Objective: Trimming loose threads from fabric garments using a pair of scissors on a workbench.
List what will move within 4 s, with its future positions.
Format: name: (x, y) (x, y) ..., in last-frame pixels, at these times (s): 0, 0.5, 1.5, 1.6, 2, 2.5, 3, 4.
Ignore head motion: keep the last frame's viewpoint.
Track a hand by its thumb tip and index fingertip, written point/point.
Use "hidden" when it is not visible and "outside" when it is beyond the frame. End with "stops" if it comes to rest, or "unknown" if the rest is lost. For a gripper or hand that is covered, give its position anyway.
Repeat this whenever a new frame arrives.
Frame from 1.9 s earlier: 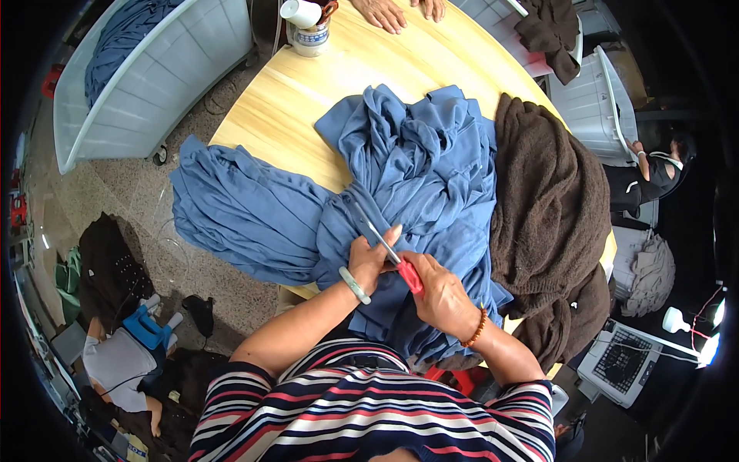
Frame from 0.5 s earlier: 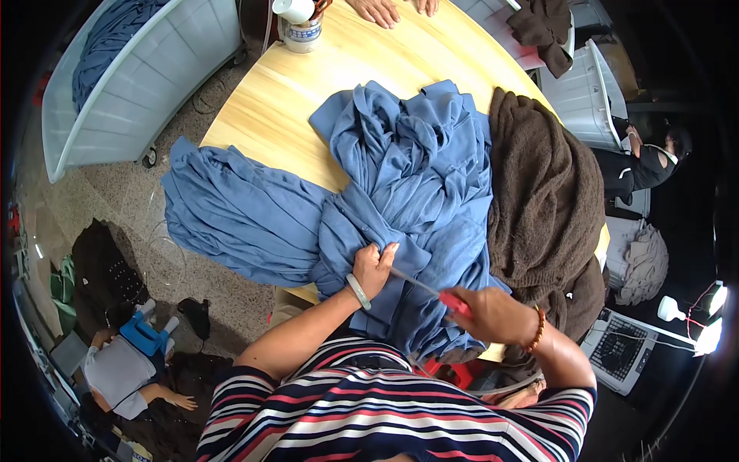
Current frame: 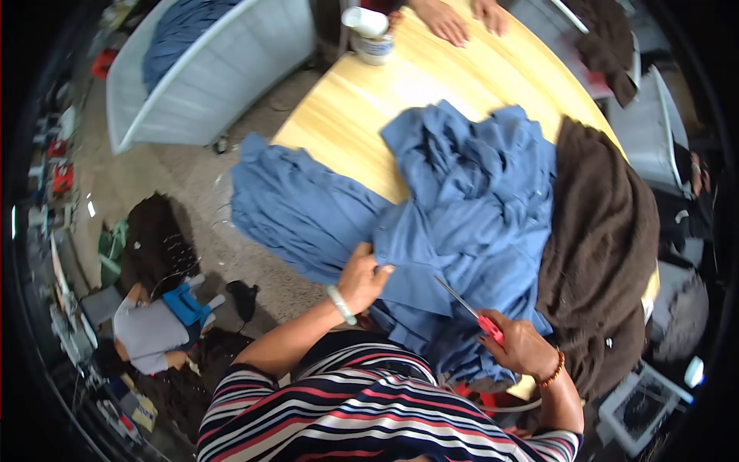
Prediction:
red-handled air blow gun: (490, 328) (488, 292) (362, 222) (388, 220) (348, 224) (386, 210) (444, 221) (391, 313)
blue buttoned garment: (300, 210) (300, 210) (274, 202) (263, 194) (277, 210) (293, 221) (294, 209) (305, 209)
left hand: (388, 268)/(389, 261) (381, 67)/(377, 65) (256, 136)/(255, 130) (227, 140)/(227, 132) (216, 249)/(213, 243) (259, 292)/(254, 281) (232, 250)/(218, 245) (346, 231)/(342, 232)
right hand: (481, 342)/(481, 313) (478, 307)/(479, 276) (375, 238)/(371, 210) (395, 235)/(388, 207) (353, 240)/(352, 208) (394, 225)/(385, 195) (446, 233)/(443, 201) (403, 315)/(400, 298)

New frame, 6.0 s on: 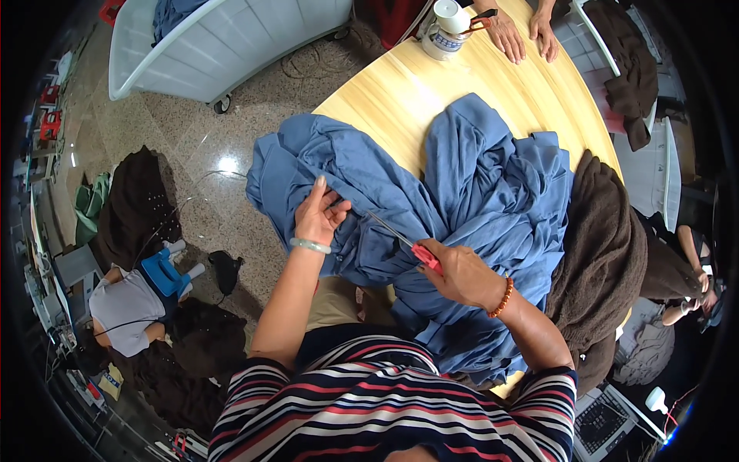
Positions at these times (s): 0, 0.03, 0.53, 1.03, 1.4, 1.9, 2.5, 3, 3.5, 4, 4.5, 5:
red-handled air blow gun: (425, 256) (425, 255) (383, 228) (419, 238) (435, 248) (433, 298) (507, 183) (482, 224) (373, 253) (373, 247) (371, 243) (364, 255)
blue buttoned garment: (341, 185) (340, 184) (334, 182) (331, 200) (327, 202) (334, 205) (328, 189) (334, 196) stops
left hand: (327, 182)/(332, 185) (326, 177)/(331, 181) (323, 183)/(327, 187) (286, 206)/(284, 206) (303, 252)/(290, 246) (257, 249)/(256, 238) (421, 213)/(415, 188) (300, 195)/(293, 194) (313, 195)/(306, 192) (295, 196)/(299, 195) (293, 185)/(287, 182) (289, 186)/(291, 186)
right hand: (422, 270)/(421, 246) (422, 269)/(420, 245) (385, 242)/(387, 222) (414, 251)/(414, 229) (429, 262)/(430, 238) (435, 309)/(427, 286) (494, 188)/(495, 173) (473, 236)/(475, 206) (377, 263)/(372, 242) (376, 260)/(373, 239) (370, 255)/(367, 233) (365, 264)/(368, 248)

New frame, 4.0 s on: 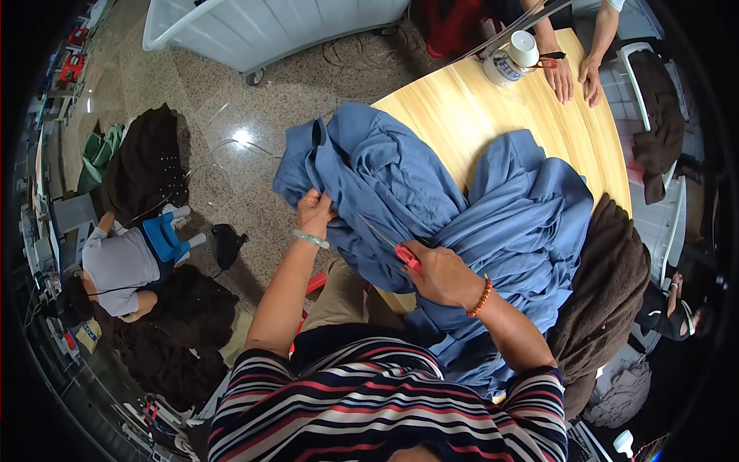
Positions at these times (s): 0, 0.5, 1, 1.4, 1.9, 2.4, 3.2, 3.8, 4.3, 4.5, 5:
red-handled air blow gun: (406, 255) (407, 251) (395, 261) (400, 257) (421, 250) (396, 254) (427, 277) (484, 362) (490, 298) (490, 302) (490, 308)
blue buttoned garment: (369, 191) (373, 191) (373, 190) (383, 187) (377, 192) (373, 189) (371, 188) (510, 220) hidden hidden hidden
blue buttoned garment: hidden hidden hidden hidden hidden hidden hidden (393, 159) (393, 159) (424, 190) (423, 203)
left hand: (330, 187)/(334, 186) (332, 175)/(325, 170) (327, 175)/(328, 175) (339, 162)/(344, 125) (343, 197)/(338, 185) (339, 191)/(338, 176) (349, 188)/(339, 176) (587, 302)/(591, 287) (429, 156)/(449, 132) (391, 155)/(403, 140) (386, 269)/(379, 242)
right hand: (407, 269)/(407, 247) (404, 263)/(404, 241) (396, 270)/(399, 255) (401, 271)/(398, 250) (416, 263)/(419, 241) (395, 268)/(395, 246) (423, 291)/(422, 268) (479, 365)/(481, 342) (480, 307)/(484, 288) (480, 312)/(486, 290) (480, 317)/(487, 290)

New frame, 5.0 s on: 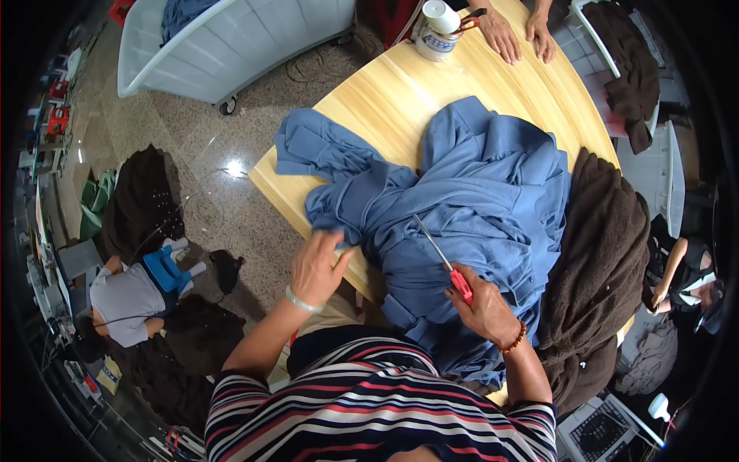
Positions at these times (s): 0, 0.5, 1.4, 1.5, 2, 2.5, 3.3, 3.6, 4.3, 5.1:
red-handled air blow gun: (460, 283) (453, 283) (455, 294) (453, 298) (449, 303) (441, 280) (436, 271) (419, 263) (388, 258) (433, 289)
blue buttoned garment: (352, 185) (343, 186) (347, 192) (344, 193) (341, 198) (338, 198) (330, 181) (333, 184) stops
left hand: (349, 261)/(337, 235) (285, 193)/(290, 186) (375, 253)/(376, 241) (377, 250)/(376, 242) (387, 261)/(374, 259) (360, 271)/(357, 269) (340, 207)/(354, 208) (337, 206)/(345, 208) (329, 212)/(339, 216) (378, 240)/(377, 235)
right hand: (450, 294)/(453, 265) (446, 293)/(448, 265) (448, 305)/(448, 273) (447, 308)/(446, 276) (446, 317)/(446, 292) (441, 292)/(441, 270) (437, 283)/(431, 255) (422, 274)/(417, 248) (393, 270)/(391, 250) (440, 300)/(437, 279)

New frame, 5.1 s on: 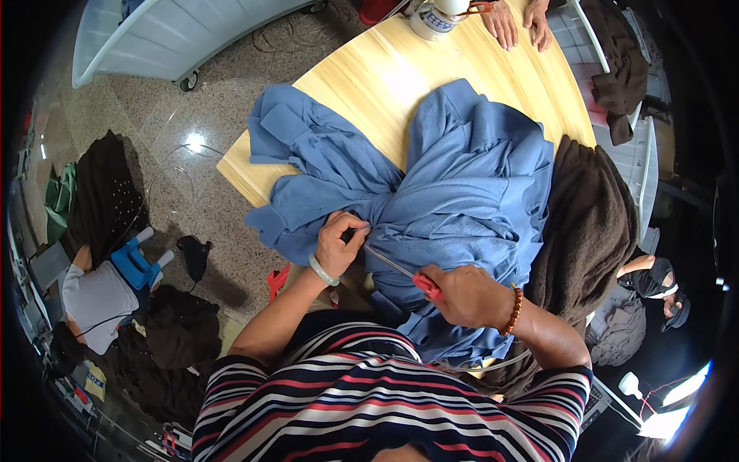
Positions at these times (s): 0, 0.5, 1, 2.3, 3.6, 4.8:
red-handled air blow gun: (426, 285) (422, 266) (416, 241) (392, 176) (406, 214) (429, 215)
blue buttoned garment: (326, 179) (328, 173) (331, 175) (345, 160) (342, 160) (345, 136)
left hand: (364, 231)/(363, 227) (355, 217)/(355, 214) (313, 138)/(301, 130) (338, 131)/(335, 134) (338, 178)/(347, 161) (374, 185)/(378, 176)
right hand: (433, 297)/(429, 274) (428, 275)/(425, 251) (413, 257)/(411, 230) (394, 193)/(398, 177) (413, 227)/(417, 212) (435, 227)/(439, 214)

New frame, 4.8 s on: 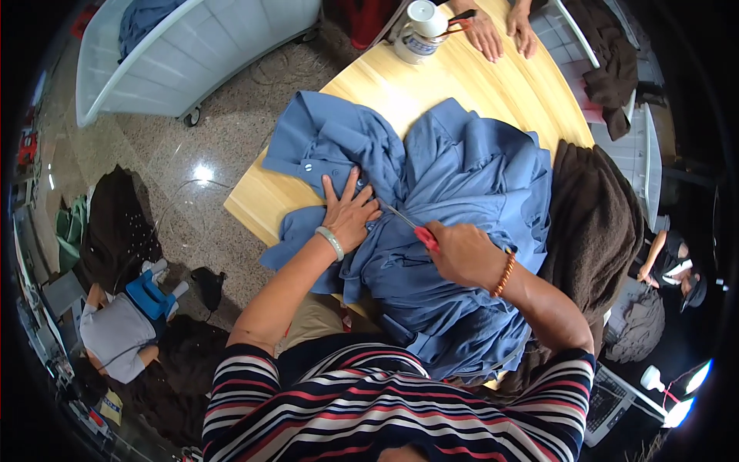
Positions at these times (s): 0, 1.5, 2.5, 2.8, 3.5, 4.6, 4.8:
red-handled air blow gun: (426, 238) (520, 312) (533, 307) (553, 287) (468, 202) (528, 171) (525, 128)
pile of blue garments: (468, 202) (468, 202) (468, 202) (477, 238) (431, 226) (476, 154) (476, 124)
left hand: (373, 212)/(377, 203) (457, 278)/(501, 222) (453, 187)/(456, 165) (303, 176)/(261, 156) (311, 200)/(297, 180) (495, 79)/(490, 55) (508, 77)/(497, 47)
right hand: (432, 249)/(436, 236) (511, 315)/(524, 295) (522, 302)/(522, 319) (541, 285)/(536, 303) (460, 219)/(465, 220) (515, 150)/(503, 156) (516, 113)/(507, 123)

